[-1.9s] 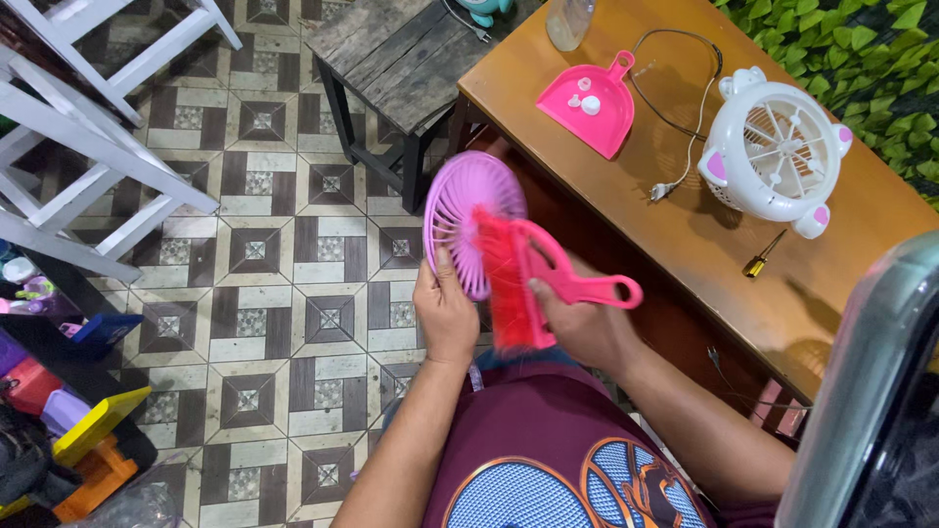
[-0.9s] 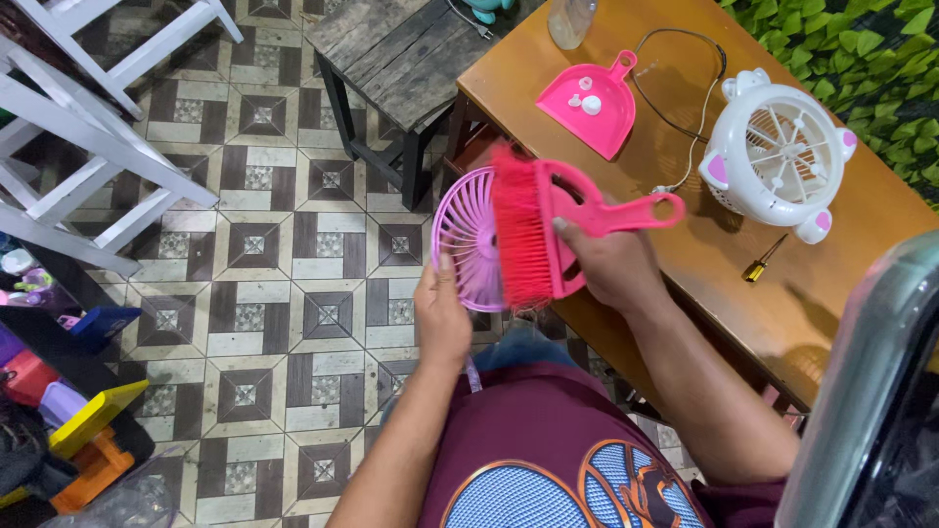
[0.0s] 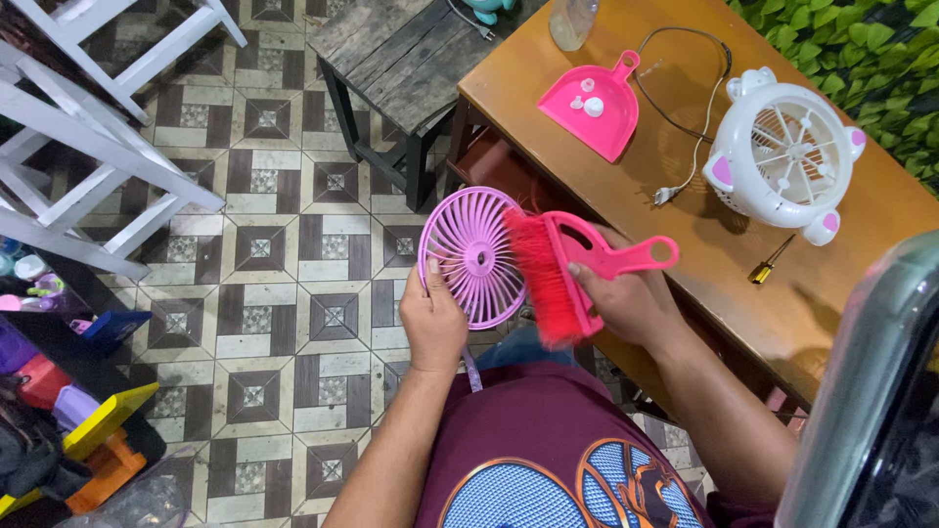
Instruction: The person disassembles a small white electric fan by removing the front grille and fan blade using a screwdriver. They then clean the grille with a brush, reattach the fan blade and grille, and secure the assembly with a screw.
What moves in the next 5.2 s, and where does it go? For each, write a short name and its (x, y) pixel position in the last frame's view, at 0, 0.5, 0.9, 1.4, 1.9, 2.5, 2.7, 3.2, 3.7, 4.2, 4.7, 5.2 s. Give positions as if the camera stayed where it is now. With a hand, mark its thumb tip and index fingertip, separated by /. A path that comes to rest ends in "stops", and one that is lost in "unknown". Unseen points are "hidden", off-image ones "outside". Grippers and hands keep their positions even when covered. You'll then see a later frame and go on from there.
pink round fan grille: (477, 258) (473, 248) (485, 238) (513, 235) (555, 263) (584, 272) (598, 260) (675, 250) (752, 219) (735, 195) stops
pink hand brush with red bristles: (569, 273) (571, 285) (551, 299) (520, 300) (668, 299) (778, 345) (768, 349) (774, 300) stops
white bear-shaped fan body: (784, 155) (784, 155) (784, 155) (784, 155) (784, 155) (784, 155) (784, 155) (784, 155) (769, 159) (733, 191) (732, 190) (725, 195)
left hand: (431, 262)/(445, 256) (432, 260)/(444, 253) (439, 257)/(455, 245) (457, 253)/(480, 252) (495, 256)/(513, 260) (519, 258)/(524, 251) (530, 250)/(536, 248) (594, 242)/(592, 224) (656, 226)/(641, 229) (653, 222)/(651, 183) (648, 226)/(652, 186) (654, 232)/(657, 187)
right hand: (567, 270)/(570, 234) (567, 279)/(571, 246) (555, 308)/(560, 257) (529, 310)/(522, 254) (682, 313)/(687, 284) (752, 379)/(786, 359) (729, 381)/(774, 365) (718, 340)/(743, 299) (748, 273)/(762, 260) (723, 234)/(747, 214) (723, 242)/(742, 224) (713, 252)/(752, 231)

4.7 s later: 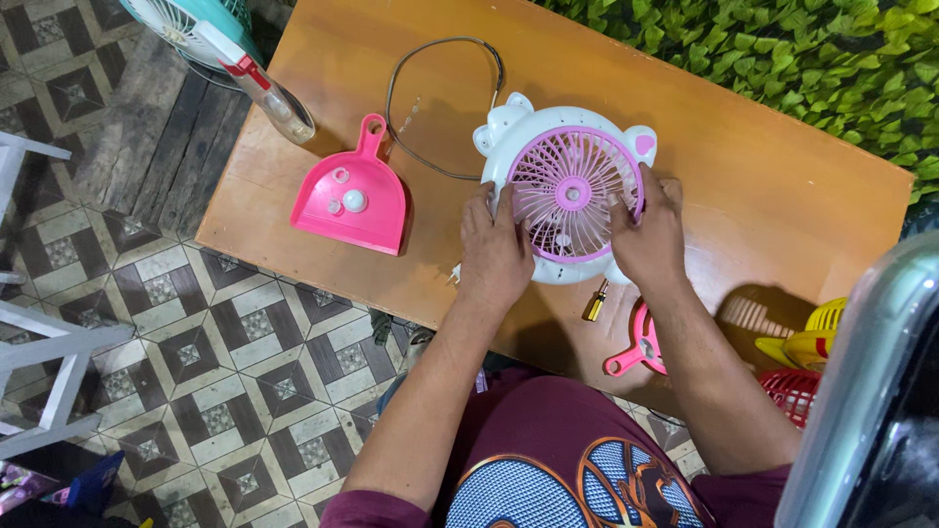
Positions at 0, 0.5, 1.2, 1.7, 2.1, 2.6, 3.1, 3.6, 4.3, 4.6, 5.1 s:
pink round fan grille: (574, 194) (574, 195) (571, 165) (571, 165) (571, 165) (571, 165) (571, 165) (571, 165) (558, 178) stops
small translucent ring washer: (340, 175) (340, 175) (340, 175) (340, 175) (351, 156) (362, 136) hidden hidden (562, 183) stops
left hand: (523, 227)/(504, 181) (532, 232)/(510, 182) (435, 209)/(409, 193) (343, 186)/(328, 150) (343, 170)/(342, 142) (352, 154)/(339, 147) (564, 239)/(564, 213) (570, 247)/(569, 221) (568, 228)/(550, 171) stops
right hand: (612, 202)/(625, 170) (608, 213)/(641, 170) (616, 243)/(633, 210) (643, 269)/(651, 245) (651, 266)/(655, 245) (660, 263)/(667, 243) (595, 236)/(595, 217) (586, 231)/(585, 220) (574, 186)/(576, 177) (579, 196)/(578, 181) (580, 192)/(578, 172)

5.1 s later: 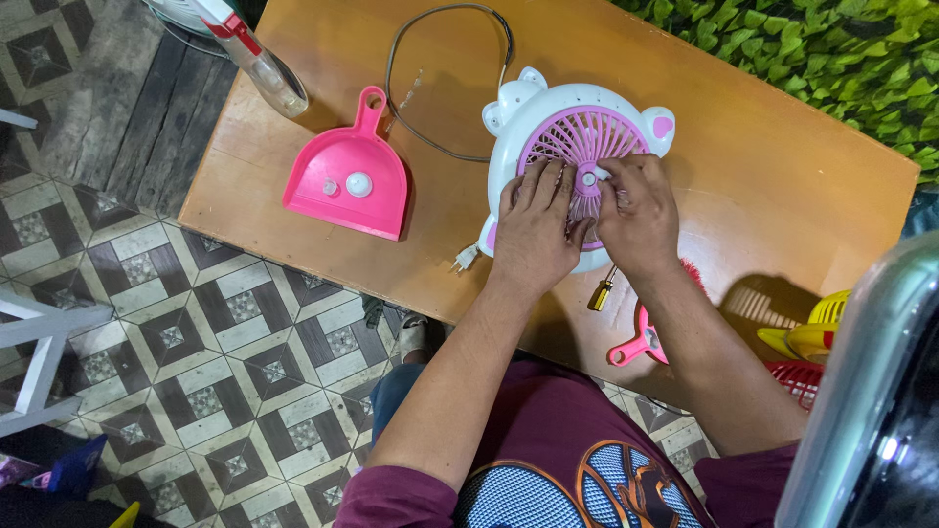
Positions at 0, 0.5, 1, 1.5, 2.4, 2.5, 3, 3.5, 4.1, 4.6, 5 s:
pink round fan grille: (587, 175) (585, 176) (582, 174) (583, 173) (567, 167) stops
yellow-handled screwdriver: (602, 293) (602, 293) (602, 293) (602, 293) (602, 293) (602, 293) (602, 293) (602, 293) (602, 293) (602, 293) (597, 272)
small plastic retainer with screw: (329, 188) (329, 188) (329, 188) (329, 188) (329, 188) (329, 188) (300, 203) (327, 197) (563, 152) (574, 149) (570, 149)
left hand: (585, 225)/(569, 165) (581, 221)/(570, 165) (580, 222)/(567, 163) (578, 223)/(564, 164) (441, 233)/(424, 207) (376, 239)/(361, 212) (312, 209)/(295, 195) (343, 212)/(338, 183) (562, 171)/(552, 146) (567, 180)/(551, 149) (562, 181)/(559, 151)
right hand: (602, 186)/(602, 165) (590, 198)/(585, 182) (584, 186)/(593, 181) (580, 186)/(594, 171) (613, 286)/(630, 272) (603, 311)/(613, 300) (596, 315)/(611, 303) (588, 308)/(599, 297) (594, 303)/(608, 292) (589, 290)/(606, 278) (576, 291)/(597, 289)

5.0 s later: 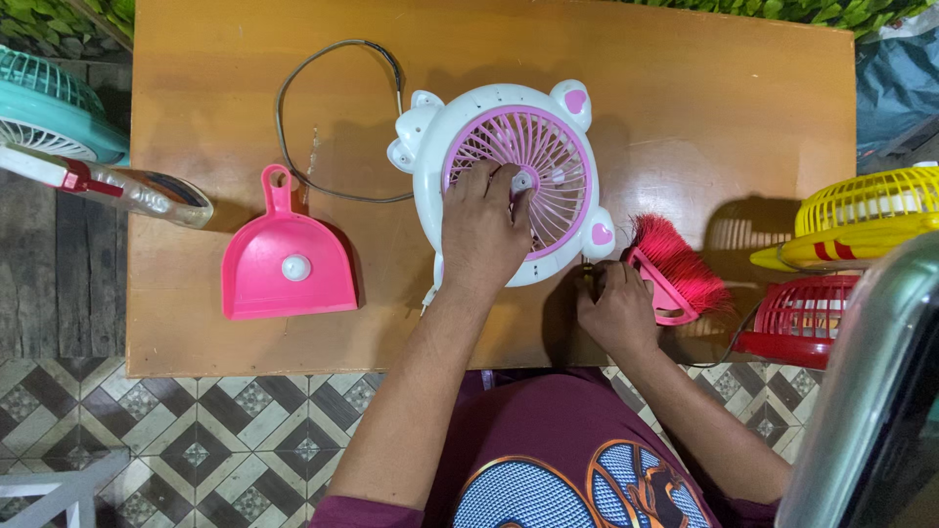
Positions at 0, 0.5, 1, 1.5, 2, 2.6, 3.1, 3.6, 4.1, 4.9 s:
yellow-handled screwdriver: (591, 276) (741, 239) (615, 180) (583, 180) (606, 156) (669, 217) (681, 233) (675, 233) (664, 196) (590, 163)
right hand: (579, 286)/(600, 277) (736, 241)/(747, 232) (619, 175)/(623, 162) (581, 179)/(594, 164) (589, 129)/(605, 130) (691, 189)/(677, 212) (705, 211)/(688, 229) (697, 211)/(681, 231) (656, 189)/(664, 183) (579, 160)/(595, 142)

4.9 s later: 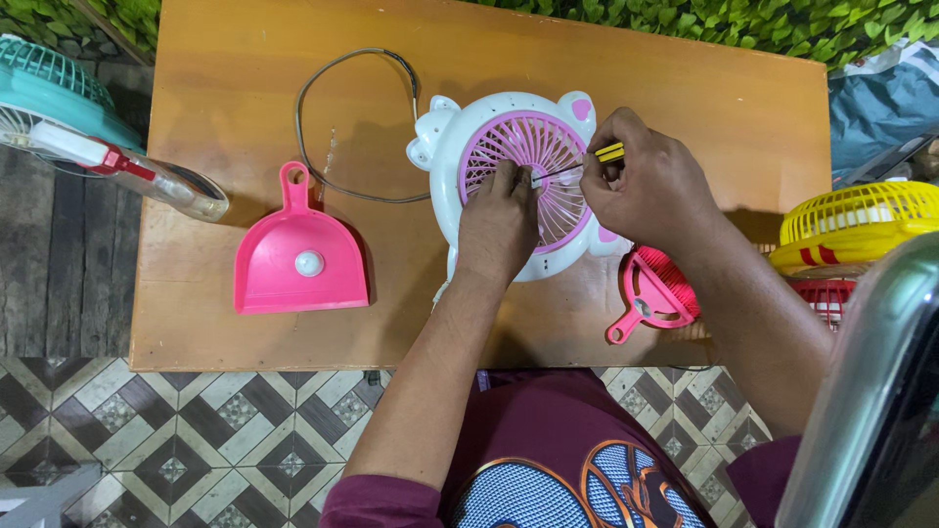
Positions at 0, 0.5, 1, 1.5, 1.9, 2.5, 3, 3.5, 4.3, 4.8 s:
yellow-handled screwdriver: (596, 157) (548, 171) (558, 173) (550, 172) (563, 167) (556, 167) (749, 179) (618, 271) (613, 289) (608, 306)
white round cap: (308, 263) (308, 263) (308, 263) (308, 263) (308, 263) (308, 263) (308, 263) (317, 256) (567, 263) (551, 172)
left hand: (537, 193)/(527, 171) (541, 193)/(527, 167) (543, 193)/(530, 169) (542, 190)/(530, 167) (538, 187)/(529, 163) (541, 183)/(530, 163) (545, 184)/(531, 148) (328, 263)/(291, 247) (549, 292)/(558, 237) (494, 226)/(430, 186)
right hand: (582, 161)/(598, 145) (550, 143)/(557, 98) (561, 148)/(559, 93) (555, 143)/(569, 66) (571, 152)/(575, 67) (564, 131)/(581, 90) (735, 175)/(753, 140) (613, 275)/(627, 275) (560, 280)/(561, 237) (549, 191)/(558, 152)

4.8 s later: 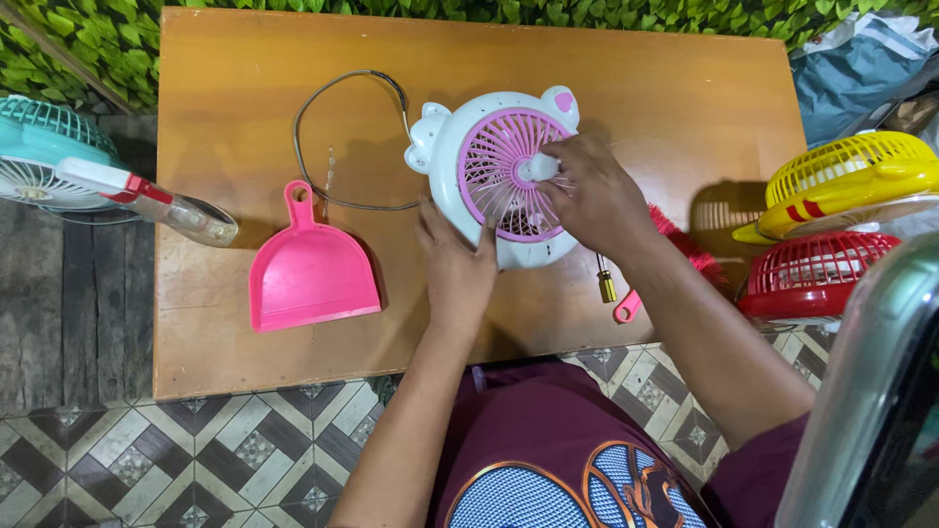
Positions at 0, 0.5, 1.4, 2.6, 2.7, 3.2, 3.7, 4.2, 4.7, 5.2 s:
white round cap: (541, 167) (528, 169) (528, 171) (527, 172) (528, 169) (526, 168) (523, 163) (518, 160) (528, 173) (528, 173)
left hand: (491, 224)/(429, 190) (492, 224)/(434, 202) (492, 224)/(442, 201) (490, 226)/(434, 201) (490, 225)/(437, 200) (489, 224)/(434, 200) (486, 222)/(430, 198) (481, 222)/(435, 200) (447, 314)/(417, 278) (443, 309)/(423, 296)
right hand: (541, 187)/(546, 150) (512, 180)/(540, 159) (570, 162)/(570, 131) (515, 189)/(554, 112) (511, 190)/(561, 111) (505, 187)/(563, 108) (509, 176)/(559, 100) (496, 164)/(552, 112) (579, 303)/(588, 275) (542, 303)/(553, 275)

